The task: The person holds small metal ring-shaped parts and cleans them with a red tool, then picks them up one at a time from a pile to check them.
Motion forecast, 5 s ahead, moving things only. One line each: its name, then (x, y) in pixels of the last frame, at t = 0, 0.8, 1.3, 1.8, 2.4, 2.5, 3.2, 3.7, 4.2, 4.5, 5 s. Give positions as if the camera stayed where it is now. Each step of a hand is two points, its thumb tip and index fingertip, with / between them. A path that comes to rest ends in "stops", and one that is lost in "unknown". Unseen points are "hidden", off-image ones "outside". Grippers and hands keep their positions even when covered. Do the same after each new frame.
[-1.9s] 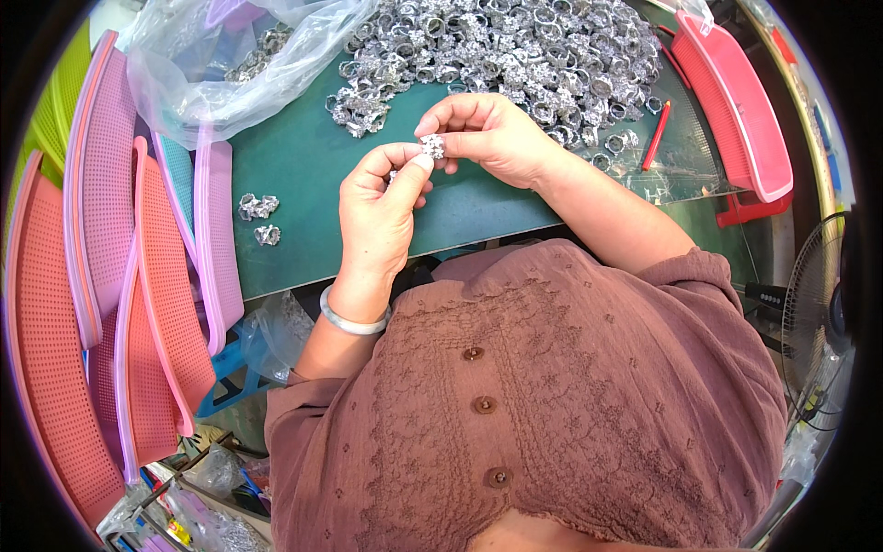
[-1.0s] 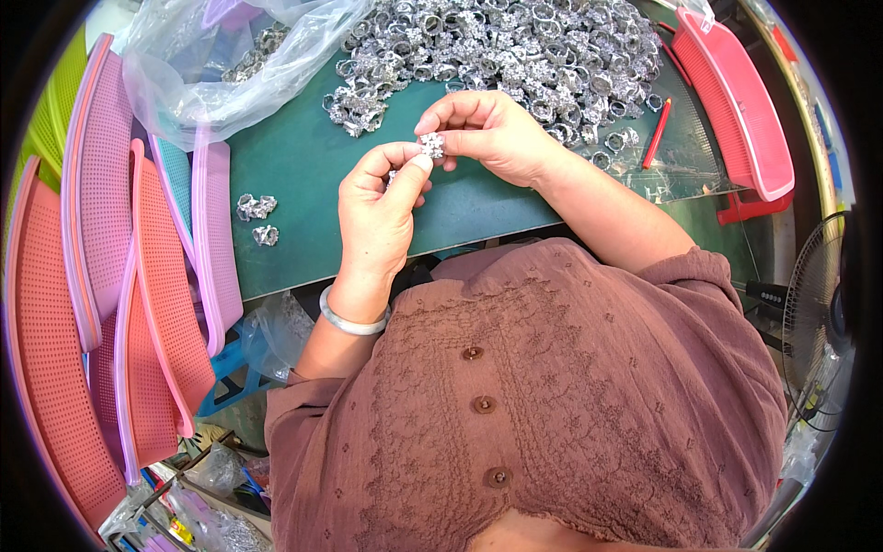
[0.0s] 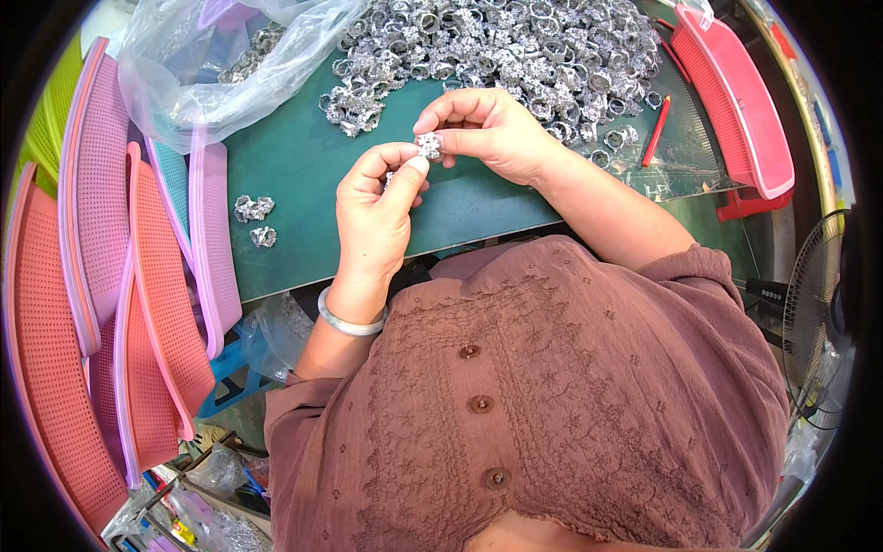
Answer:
silver ornate ring: (428, 145) (427, 144) (428, 145) (429, 145) (420, 144) (412, 143) (377, 141) hidden hidden hidden hidden
small bunch of silver rings: (388, 178) (387, 176) (388, 175) (390, 177) (408, 188) (403, 194) (384, 176) hidden hidden hidden hidden
silver ornate ring: hidden hidden hidden hidden hidden hidden hidden hidden (365, 111) (412, 117) (418, 131)
left hand: (420, 163)/(420, 153) (417, 158)/(419, 152) (420, 159)/(419, 151) (422, 160)/(420, 152) (404, 148)/(417, 149) (394, 147)/(415, 147) (353, 139)/(391, 122) (204, 28)/(193, 23) (368, 111)/(360, 98) (402, 120)/(406, 118) (397, 140)/(411, 133)
right hand: (434, 141)/(420, 134) (435, 141)/(421, 135) (434, 140)/(420, 135) (434, 139)/(422, 134) (435, 135)/(421, 128) (436, 126)/(420, 121) (439, 128)/(425, 124) (432, 135)/(421, 131) (433, 138)/(422, 130) (429, 148)/(419, 107) (430, 150)/(406, 120)

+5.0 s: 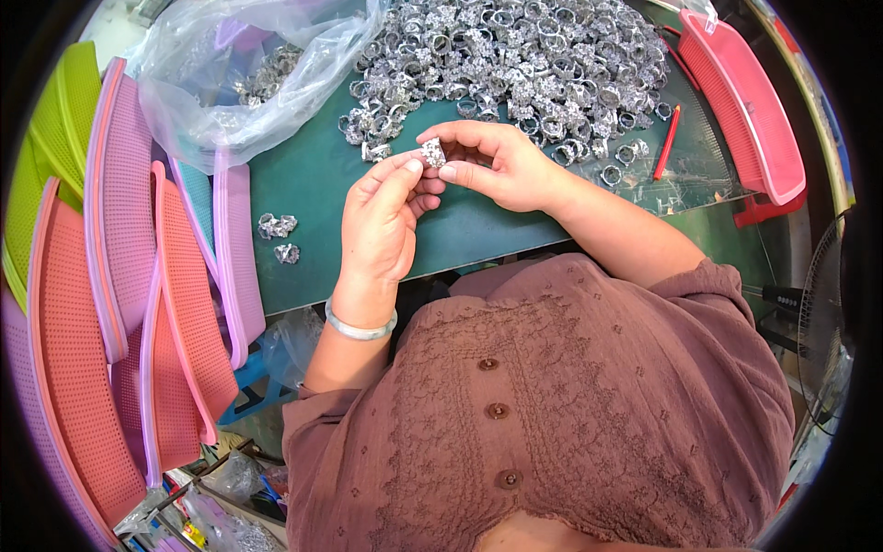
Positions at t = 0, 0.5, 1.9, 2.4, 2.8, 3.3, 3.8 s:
silver ornate ring: (433, 153) (432, 157) (433, 160) (427, 168) (407, 165) (383, 194) (382, 206)
right hand: (445, 171)/(421, 142) (447, 172)/(416, 145) (449, 173)/(418, 145) (447, 177)/(425, 154) (450, 159)/(432, 143) (436, 151)/(418, 132) (404, 137)/(396, 135)

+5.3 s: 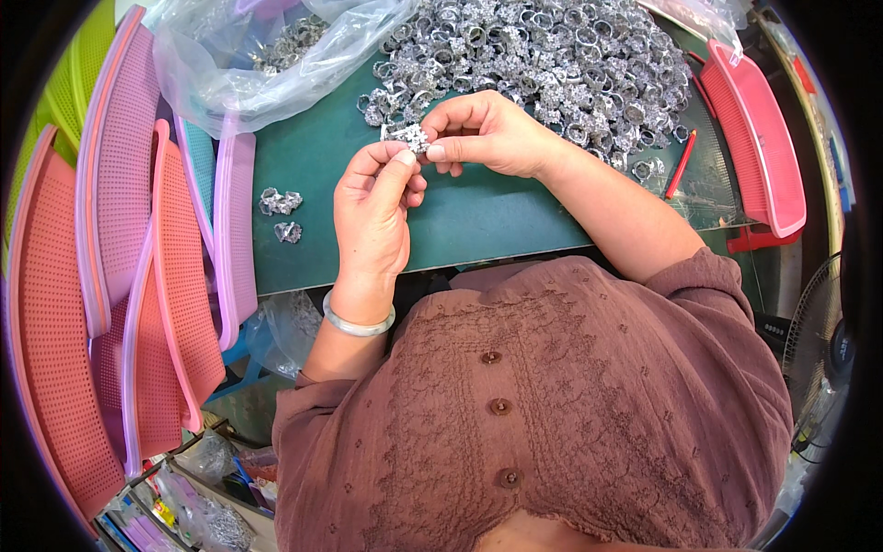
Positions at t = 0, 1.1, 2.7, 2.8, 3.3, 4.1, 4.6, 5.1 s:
left hand: (403, 153)/(408, 151) (406, 159)/(412, 157) (418, 164)/(418, 164) (419, 162)/(418, 162) unknown

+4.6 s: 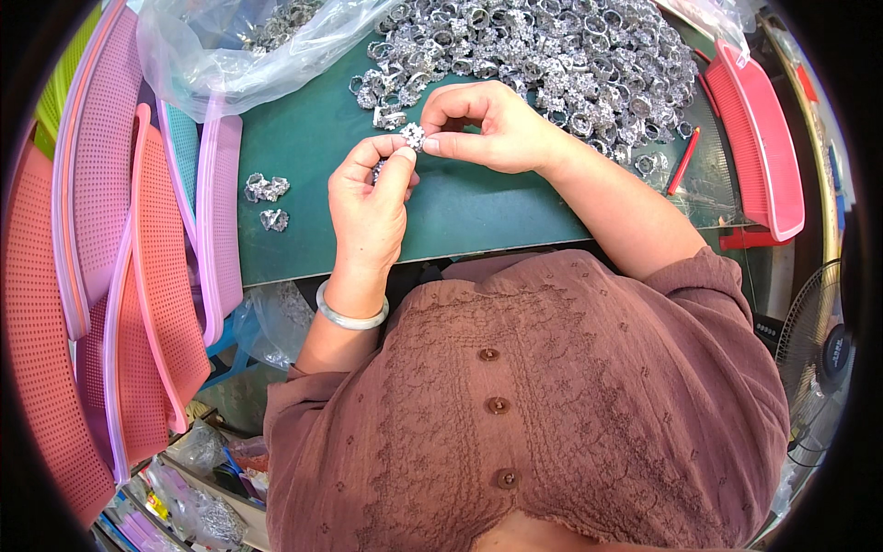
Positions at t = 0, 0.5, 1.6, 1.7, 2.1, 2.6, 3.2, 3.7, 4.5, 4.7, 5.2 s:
silver ornate ring: (378, 170) (378, 170) (363, 156) (359, 156) (325, 116) hidden hidden hidden hidden hidden hidden
silver ornate ring: (413, 135) (413, 136) (355, 129) (350, 132) (320, 85) hidden hidden hidden hidden hidden hidden
left hand: (407, 148)/(411, 144) (408, 149)/(411, 147) (339, 131)/(355, 133) (333, 132)/(349, 134) (296, 94)/(318, 85) (345, 77)/(301, 37) (374, 202)/(340, 157) (356, 214)/(325, 174) (157, 341)/(163, 318) (166, 351)/(171, 329) (181, 355)/(187, 334)
right hand: (433, 150)/(435, 144) (430, 149)/(434, 145) (437, 118)/(439, 112) (439, 122)/(439, 117) (435, 140)/(434, 132) (577, 221)/(577, 206) (602, 246)/(605, 233) (600, 259)/(602, 246) (612, 229)/(610, 217) (608, 226)/(605, 212) (611, 222)/(604, 209)

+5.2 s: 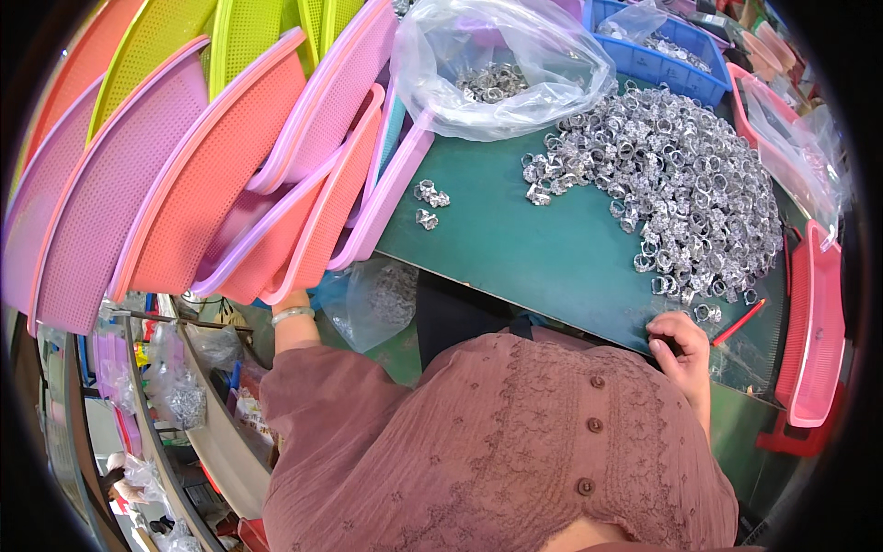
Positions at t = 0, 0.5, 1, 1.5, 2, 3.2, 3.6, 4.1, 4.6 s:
left hand: (281, 264)/(297, 254) (279, 272)/(294, 262) (398, 291)/(401, 300) (455, 228)/(439, 189) (553, 212)/(544, 153) (572, 229)/(577, 220) (581, 224)/(585, 220) stops
right hand: (656, 345)/(655, 331) (657, 342)/(657, 330) (655, 343)/(656, 329) (650, 339)/(650, 325) (605, 273)/(603, 257) (590, 230)/(587, 222) (590, 235)/(588, 228) (590, 238)/(589, 230) (590, 239)/(595, 222)

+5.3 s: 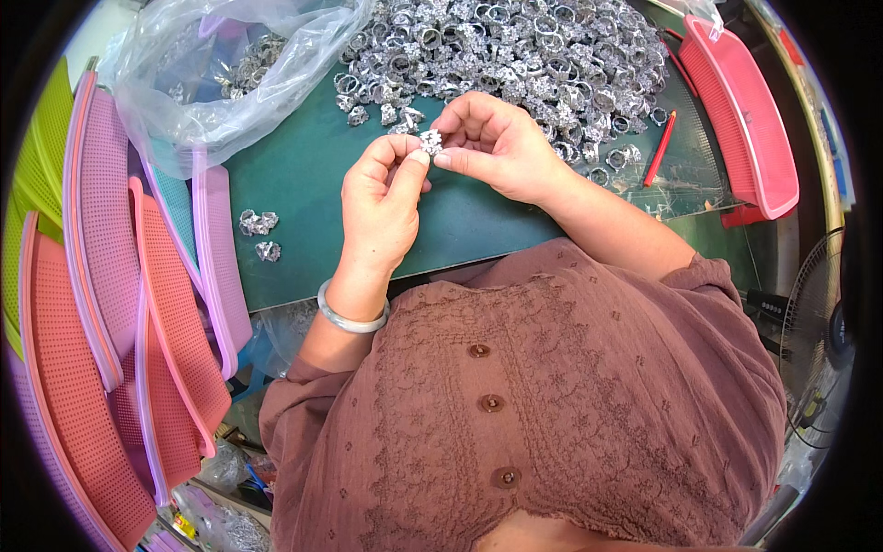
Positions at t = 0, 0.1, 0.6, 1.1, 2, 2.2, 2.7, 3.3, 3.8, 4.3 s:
silver ornate ring: (430, 142) (431, 141) (431, 142) (431, 143) (390, 150) (369, 165) (370, 192) (378, 185) stops
left hand: (422, 152)/(428, 148) (422, 153)/(428, 148) (421, 151)/(427, 147) (421, 154)/(425, 149) (374, 152)/(400, 145) (345, 158)/(377, 141) (366, 162)/(382, 154) (409, 166)/(411, 160) stops
right hand: (439, 160)/(441, 135) (440, 157)/(437, 129) (443, 156)/(430, 131) (444, 159)/(432, 131) (450, 145)/(443, 135) (445, 152)/(429, 137) (437, 152)/(432, 149) (437, 157)/(436, 154) stops

